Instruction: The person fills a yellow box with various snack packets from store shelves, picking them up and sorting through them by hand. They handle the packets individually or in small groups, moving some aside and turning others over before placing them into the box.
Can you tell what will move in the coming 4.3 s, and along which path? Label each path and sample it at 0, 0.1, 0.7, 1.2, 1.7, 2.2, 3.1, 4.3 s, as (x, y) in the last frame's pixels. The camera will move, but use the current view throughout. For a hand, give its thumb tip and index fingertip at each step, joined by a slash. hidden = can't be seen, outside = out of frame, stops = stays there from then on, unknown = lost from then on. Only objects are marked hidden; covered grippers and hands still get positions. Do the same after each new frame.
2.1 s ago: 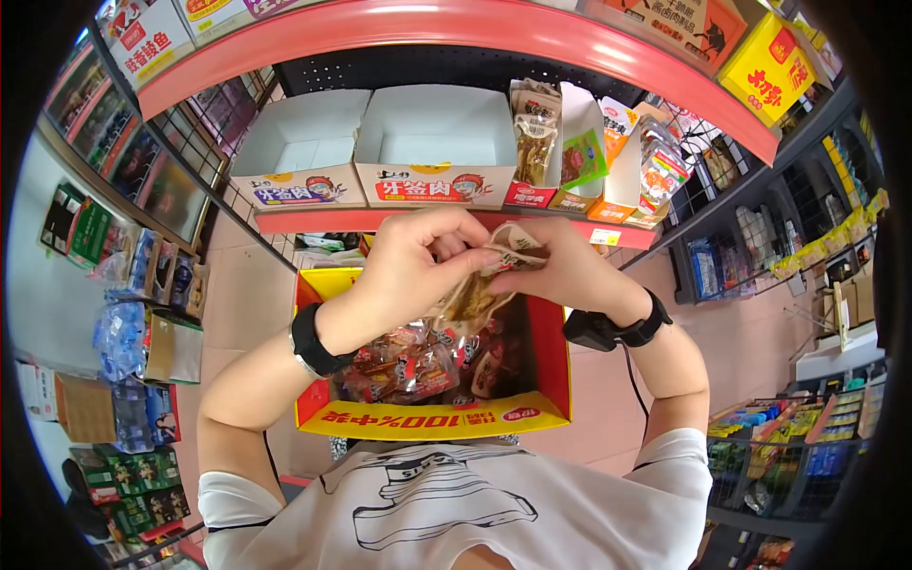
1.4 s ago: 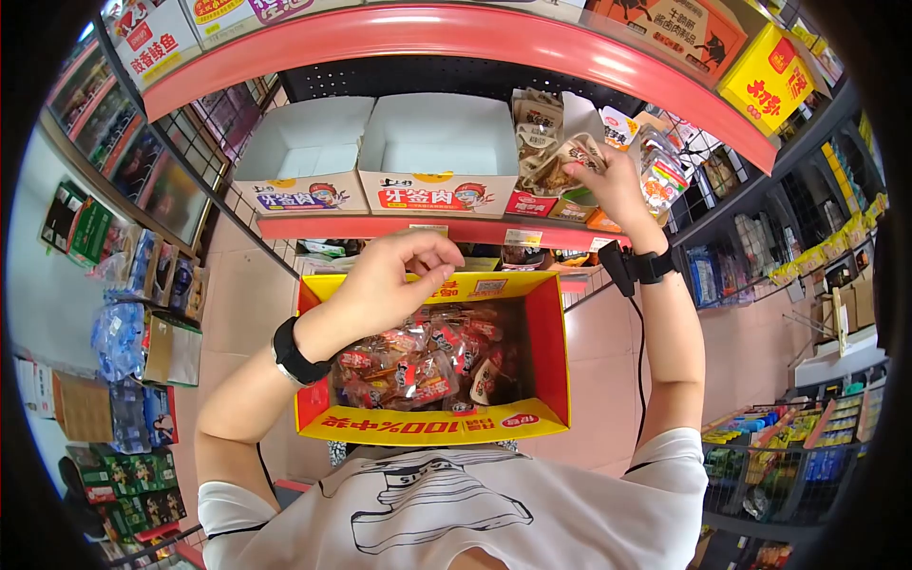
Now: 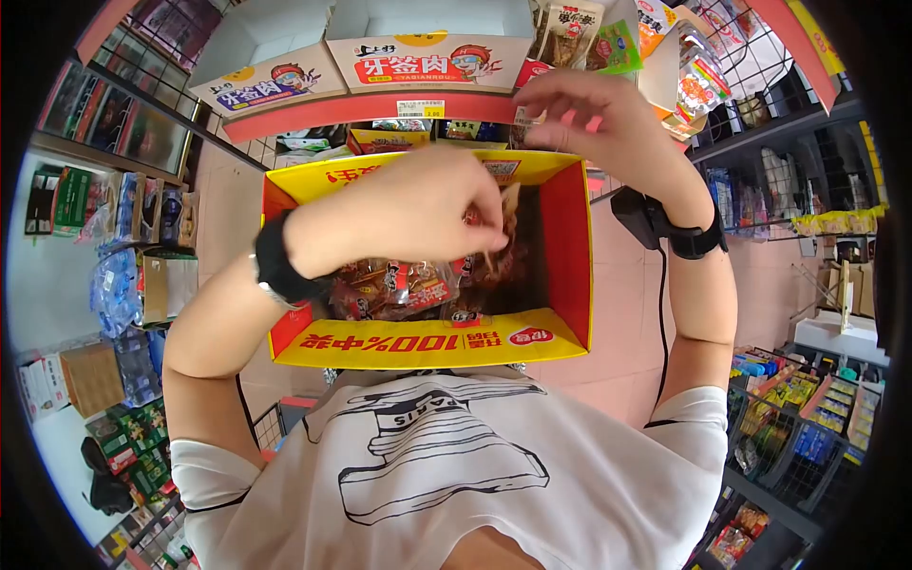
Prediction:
beige snack packet: (503, 228) (507, 200) (617, 40) (577, 35) (568, 37) (574, 44) stops
clear red meat snack packet: hidden hidden hidden hidden hidden hidden (437, 259) (300, 110)
left hand: (490, 240)/(480, 231) (485, 216)/(477, 209) (423, 206)/(453, 161) (398, 238)/(405, 206) (395, 237)/(397, 209) (401, 274)/(441, 245) (422, 266)/(449, 237) (239, 91)/(253, 89)
right hand: (532, 138)/(525, 101) (521, 182)/(504, 128) (626, 33)/(637, 23) (585, 24)/(596, 23) (563, 49)/(578, 40) (606, 85)/(625, 55) (483, 224)/(483, 221) (487, 236)/(486, 223)

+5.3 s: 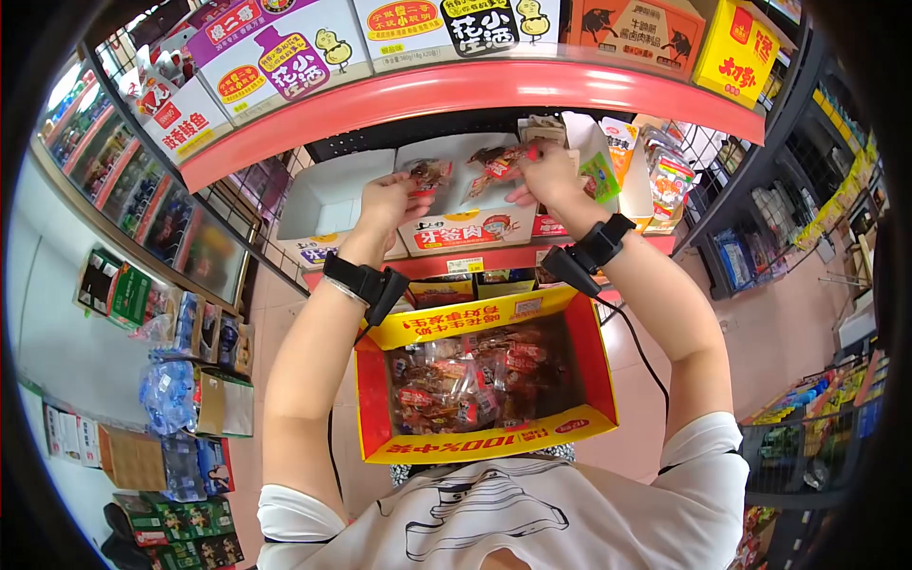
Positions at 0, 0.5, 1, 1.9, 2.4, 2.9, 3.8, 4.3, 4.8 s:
clear red meat snack packet: (425, 178) (439, 200) (443, 201) (443, 201) (443, 201) (443, 201) (443, 201) hidden hidden
clear red meat snack packet: (499, 167) (492, 193) (492, 195) (492, 195) (492, 195) (492, 195) (492, 195) (492, 195) hidden
clear red meat snack packet: hidden hidden hidden (453, 400) (468, 399) (454, 398) (418, 148) (438, 182) (440, 193)
clear red meat snack packet: hidden hidden hidden hidden (510, 385) (524, 340) (505, 144) (496, 152) (483, 192)
left hand: (409, 178)/(412, 175) (430, 193)/(398, 170) (428, 246)/(435, 237) (440, 392)/(454, 370) (428, 423)/(436, 409) (443, 387)/(454, 377) (401, 126)/(398, 125) (431, 183)/(415, 149) (437, 195)/(436, 174)
right hand: (520, 158)/(523, 149) (496, 182)/(515, 166) (491, 277)/(487, 268) (506, 422)/(505, 423) (516, 373)/(514, 374) (524, 309)/(516, 306) (539, 153)/(538, 146) (514, 167)/(513, 157) (514, 198)/(502, 183)

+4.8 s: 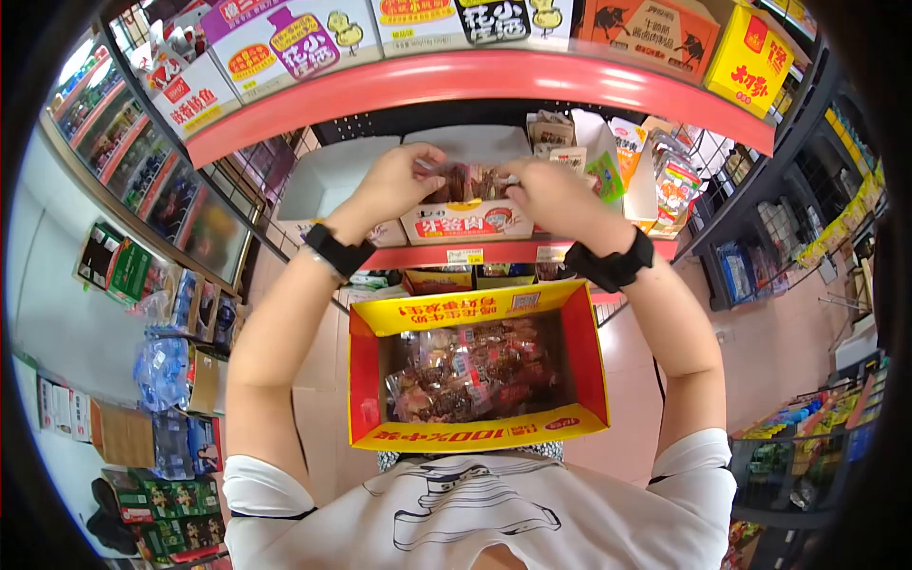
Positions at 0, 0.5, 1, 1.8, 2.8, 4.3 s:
clear red meat snack packets: hidden hidden hidden (452, 396) (406, 270) (433, 176)
clear red meat snack packet: hidden hidden hidden (473, 365) (559, 195) (486, 178)
left hand: (441, 183)/(441, 162) (458, 368)/(464, 345) (420, 389)/(431, 361) (428, 426)/(426, 403) (381, 278)/(370, 277) (443, 271)/(437, 259)
right hand: (518, 191)/(507, 175) (511, 337)/(503, 327) (506, 352)/(501, 348) (499, 380)/(486, 353) (578, 184)/(558, 169) (494, 206)/(489, 198)

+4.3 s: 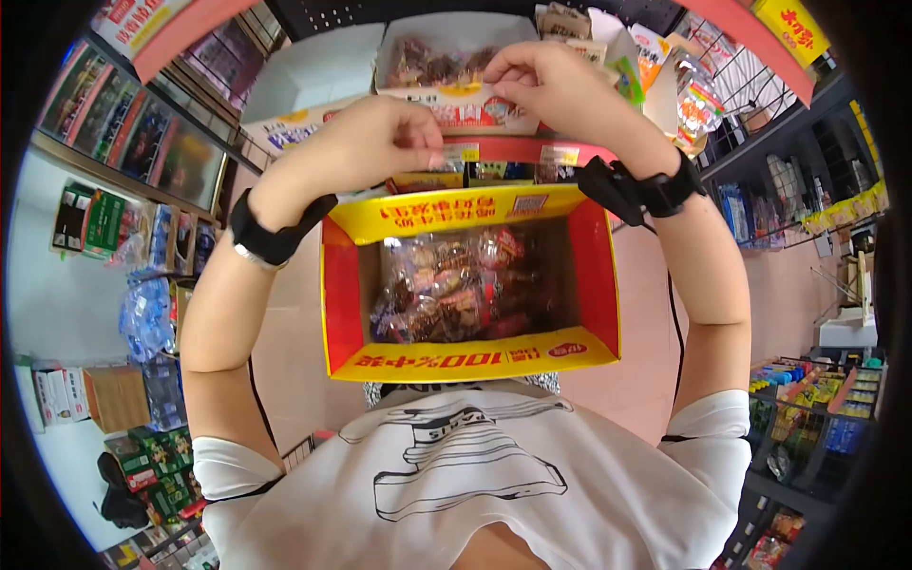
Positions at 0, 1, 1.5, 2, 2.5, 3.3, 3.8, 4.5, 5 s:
pair of clear red meat snack packets: hidden hidden hidden (468, 285) (379, 232) (361, 206) (316, 132) (399, 33) (436, 62)
clear red meat snack packet: hidden hidden hidden hidden hidden hidden (523, 166) (522, 13) (510, 31)
left hand: (434, 161)/(426, 148) (483, 311)/(493, 285) (506, 318)/(504, 305) (431, 263)/(437, 248) (328, 212)/(318, 212) (301, 198)/(299, 200) (255, 146)/(259, 154) (368, 37)/(366, 42) (414, 58)/(400, 52)
right hand: (500, 88)/(494, 79) (542, 193)/(533, 190) (561, 213)/(554, 202) (528, 237)/(516, 236) (496, 276)/(494, 270) (502, 301)/(503, 297) (575, 142)/(568, 140) (566, 2)/(565, 3) outside

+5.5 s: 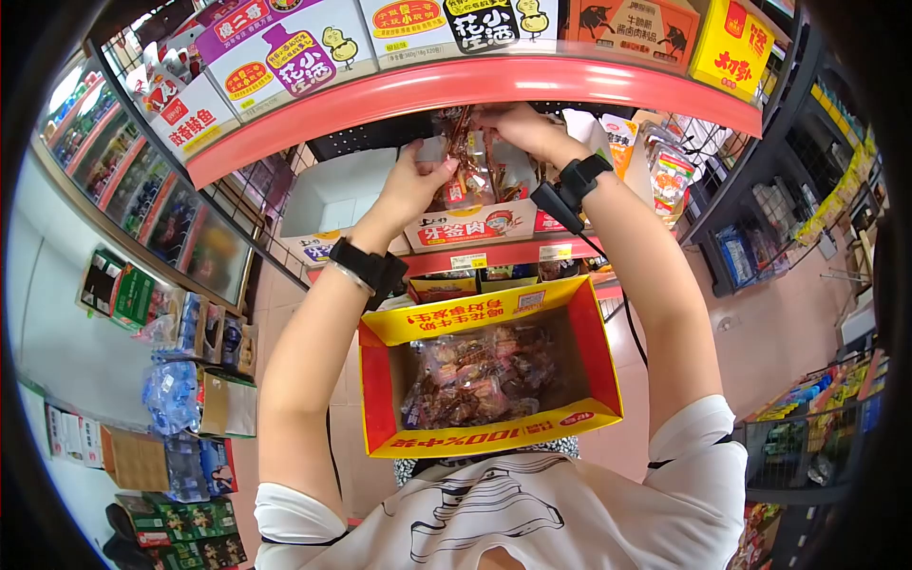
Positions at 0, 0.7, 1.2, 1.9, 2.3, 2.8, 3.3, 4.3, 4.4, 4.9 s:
clear red meat snack packet: (467, 140) (498, 169) (494, 166) (489, 178) stops
clear red meat snack packet: hidden hidden hidden hidden hidden hidden (520, 313) (570, 268) (568, 264) (534, 273)
clear red meat snack packet: hidden hidden hidden hidden hidden hidden hidden (520, 334) (501, 343) (493, 316)
left hand: (454, 164)/(423, 143) (445, 177)/(430, 149) (465, 203)/(453, 205) (455, 322)/(452, 315) (426, 361)/(427, 347) (433, 373)/(440, 355) (443, 382)/(449, 362) (474, 342)/(479, 336) (457, 346)/(465, 341) (459, 287)/(465, 287)
right hand: (468, 116)/(467, 115) (480, 117)/(489, 110) (498, 118)/(494, 106) (472, 271)/(466, 265) (498, 366)/(497, 362) (509, 356)/(514, 351) (549, 298)/(533, 292) (606, 237)/(604, 237) (608, 231)/(604, 234) (542, 241)/(531, 244)

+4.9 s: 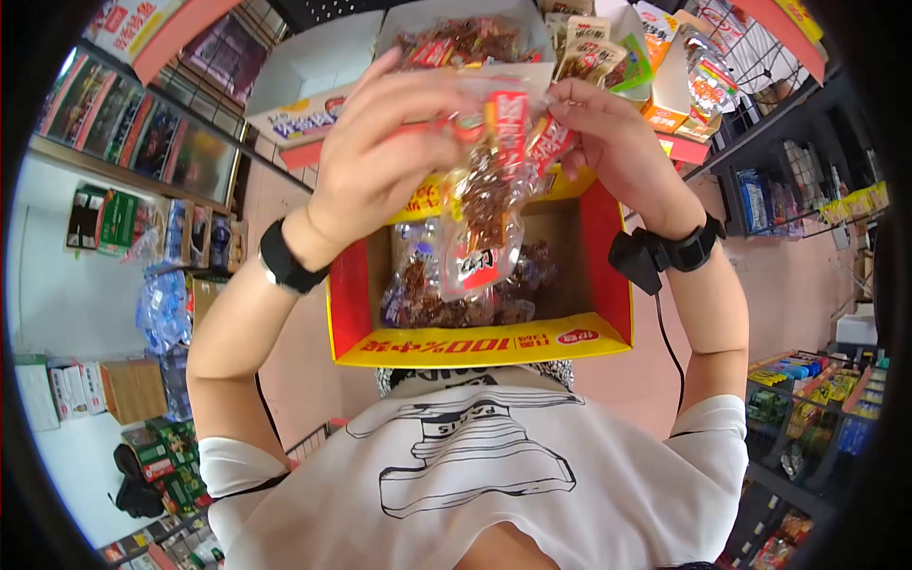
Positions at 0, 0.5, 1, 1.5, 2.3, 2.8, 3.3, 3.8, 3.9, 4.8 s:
clear red meat snack packet: (546, 147) (503, 175) (481, 127) (484, 100) (452, 100) (563, 102) (569, 115) (577, 117) (577, 113) (566, 73)
clear red meat snack packet: (484, 192) (550, 187) (516, 127) (521, 92) (511, 91) (579, 97) (586, 111) (593, 114) (598, 108) (583, 73)
clear red meat snack packets: hidden hidden hidden hidden hidden hidden (469, 294) (475, 223) (460, 157) (332, 54)
left hand: (438, 150)/(445, 149) (502, 116)/(521, 120) (470, 83)/(489, 74) (471, 69)/(481, 63) (426, 102)/(428, 67) (459, 301)/(458, 281) (438, 324)/(435, 313) (457, 224)/(484, 203) (446, 163)/(463, 138) (331, 32)/(362, 38)
right hand: (559, 107)/(544, 109) (545, 64)/(521, 66) (505, 85)/(489, 95) (520, 62)/(498, 56) (518, 68)/(488, 65) (590, 63)/(574, 43) (588, 84)/(573, 65) (606, 81)/(585, 67) (606, 84)/(591, 78) (593, 61)/(578, 52)

